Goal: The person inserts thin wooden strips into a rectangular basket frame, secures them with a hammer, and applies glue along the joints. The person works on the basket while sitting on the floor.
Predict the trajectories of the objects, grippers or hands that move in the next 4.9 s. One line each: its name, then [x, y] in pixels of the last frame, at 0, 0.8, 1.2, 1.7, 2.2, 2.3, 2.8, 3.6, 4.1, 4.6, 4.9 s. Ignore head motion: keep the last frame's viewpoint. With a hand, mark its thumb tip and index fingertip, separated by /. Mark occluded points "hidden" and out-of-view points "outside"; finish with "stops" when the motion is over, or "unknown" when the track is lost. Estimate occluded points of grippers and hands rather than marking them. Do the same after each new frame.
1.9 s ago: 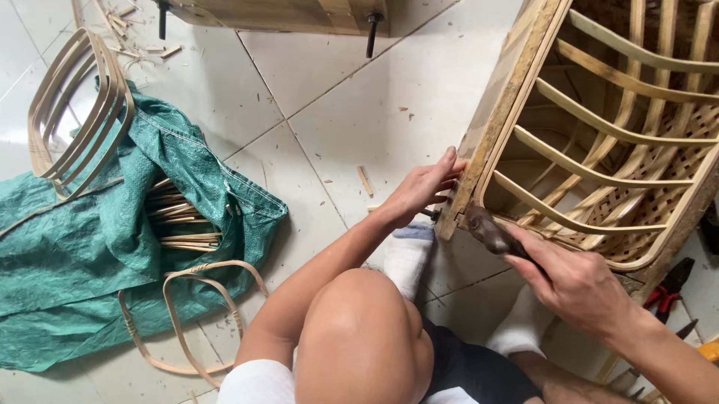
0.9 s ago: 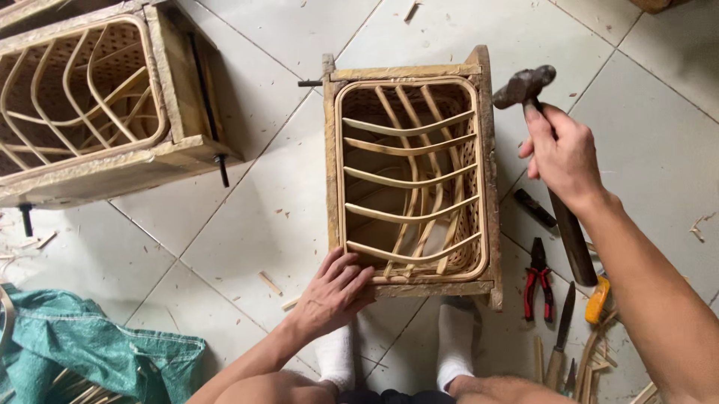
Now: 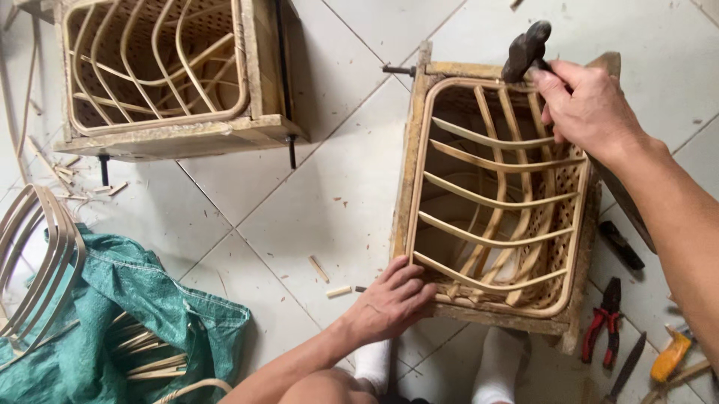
dark-handled metal hammer: [573, 123] [464, 101] [454, 126] outside [570, 373] [571, 372] [554, 369] stops
small glue bottle with red nozzle: [701, 224] [701, 224] [701, 224] [701, 224] [701, 224] [701, 224] [714, 231] [552, 94] [534, 83] [529, 80] [553, 80]
left hand: [429, 311]/[437, 287] [430, 311]/[435, 287] [433, 309]/[438, 282] [429, 316]/[437, 291] [411, 307]/[453, 296] [415, 310]/[452, 297] [418, 312]/[450, 302] [429, 318]/[451, 300] stops
right hand: [542, 77]/[537, 89] [461, 93]/[461, 99] [442, 119]/[441, 117] [669, 372]/[674, 363] [540, 361]/[558, 347] [540, 357]/[555, 342] [692, 217]/[713, 225] [550, 115]/[565, 86] [536, 99]/[549, 79] [535, 89]/[548, 81] [552, 95]/[568, 75]

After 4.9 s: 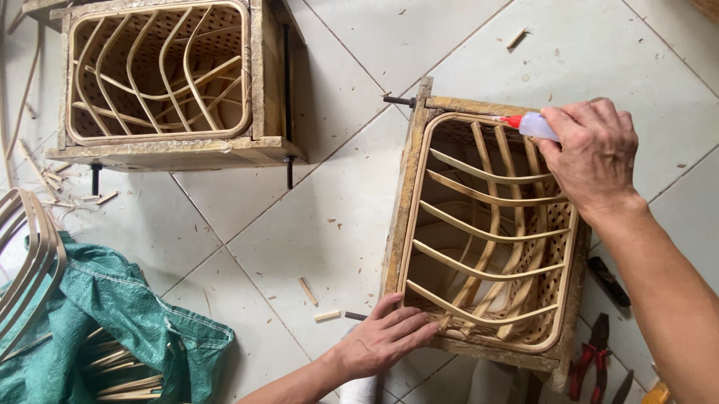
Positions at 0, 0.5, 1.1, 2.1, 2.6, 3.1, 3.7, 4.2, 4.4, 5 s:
small glue bottle with red nozzle: [535, 126] [541, 128] [578, 133] [630, 151] [629, 171] [603, 223] [595, 260] [595, 302] [587, 304] [582, 339]
right hand: [534, 138]/[548, 122] [544, 134]/[558, 127] [580, 141]/[594, 134] [617, 164]/[637, 147] [608, 190]/[626, 179] [609, 218]/[588, 226] [603, 258]/[581, 264] [598, 298]/[580, 301] [594, 301]/[576, 306] [591, 337]/[570, 338]

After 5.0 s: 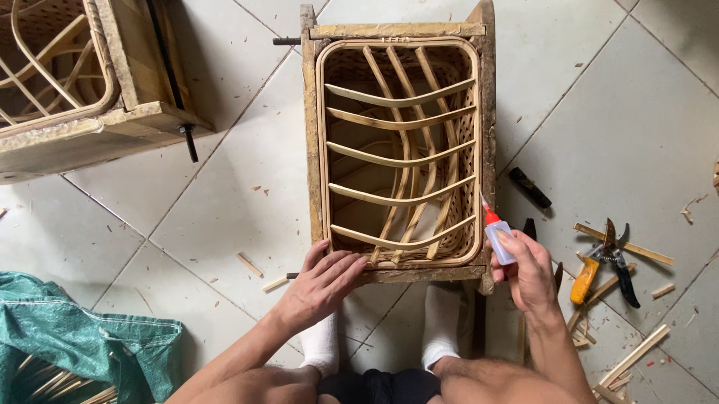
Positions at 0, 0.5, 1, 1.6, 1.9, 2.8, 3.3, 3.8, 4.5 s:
small glue bottle with red nozzle: [500, 239] [502, 264] [501, 272] [509, 292] [510, 273] [483, 263] [464, 263] [444, 267] [409, 270]
left hand: [353, 283]/[363, 256] [352, 279]/[364, 251] [353, 278]/[365, 249] [353, 272]/[327, 227] [336, 256]/[300, 215] [336, 256]/[302, 214] [336, 256]/[304, 214] [333, 257]/[303, 214] [326, 252]/[304, 216]
right hand: [508, 235]/[494, 242] [511, 260]/[496, 265] [507, 267]/[494, 275] [503, 301]/[511, 285] [512, 290]/[517, 257] [491, 280]/[490, 248] [474, 281]/[471, 252] [448, 281]/[446, 252] [414, 287]/[411, 255]

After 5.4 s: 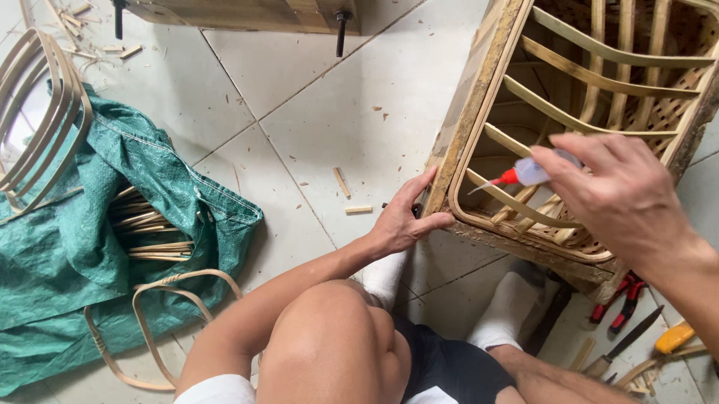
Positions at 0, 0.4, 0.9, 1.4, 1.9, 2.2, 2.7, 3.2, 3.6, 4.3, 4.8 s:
small glue bottle with red nozzle: [535, 169] [499, 155] [496, 133] [518, 94] [543, 59] [534, 62] [573, 6] outside outside outside outside
right hand: [556, 181]/[545, 151] [523, 153]/[496, 135] [514, 125]/[497, 110] [540, 86]/[520, 72] [568, 43]/[542, 37] [556, 48]/[536, 39] outside outside outside outside outside

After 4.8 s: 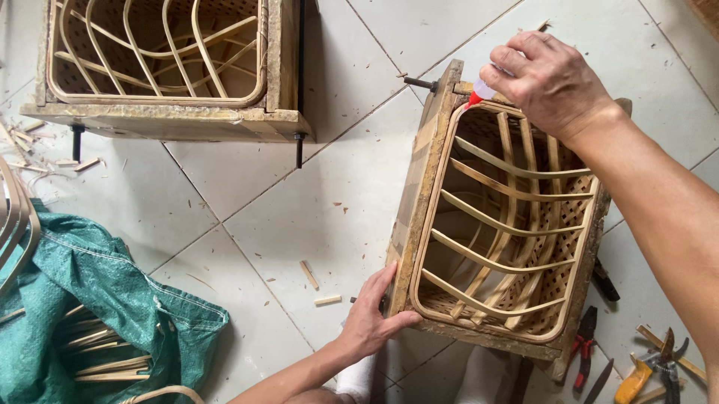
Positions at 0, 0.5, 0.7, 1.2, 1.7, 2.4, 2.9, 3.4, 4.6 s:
small glue bottle with red nozzle: [486, 86] [552, 127] [546, 123] [556, 119] [579, 126] [617, 138] [628, 147] [637, 209] [603, 255]
right hand: [505, 69]/[490, 68] [550, 140]/[565, 116] [547, 139]/[560, 117] [557, 129]/[573, 114] [586, 137]/[599, 127] [617, 148]/[632, 135] [638, 156]/[647, 151] [642, 207]/[622, 204] [614, 255]/[592, 257]

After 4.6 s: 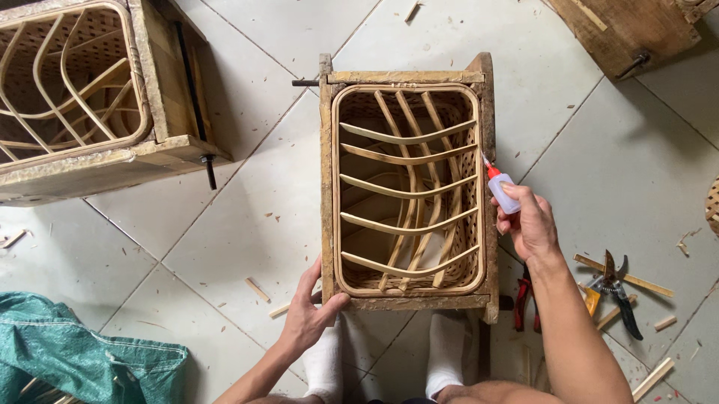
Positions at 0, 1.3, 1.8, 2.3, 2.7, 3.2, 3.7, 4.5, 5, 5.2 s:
small glue bottle with red nozzle: [503, 191] [500, 269] [502, 315] [510, 306] [506, 305] [489, 305] [466, 303] [431, 304] [412, 303] [408, 304]
right hand: [509, 188]/[498, 195] [508, 267]/[497, 271] [506, 313]/[497, 317] [513, 322]/[517, 289] [514, 320]/[514, 290] [499, 321]/[495, 290] [475, 317]/[474, 291] [438, 316]/[438, 290] [416, 318]/[416, 288] [411, 319]/[409, 290]

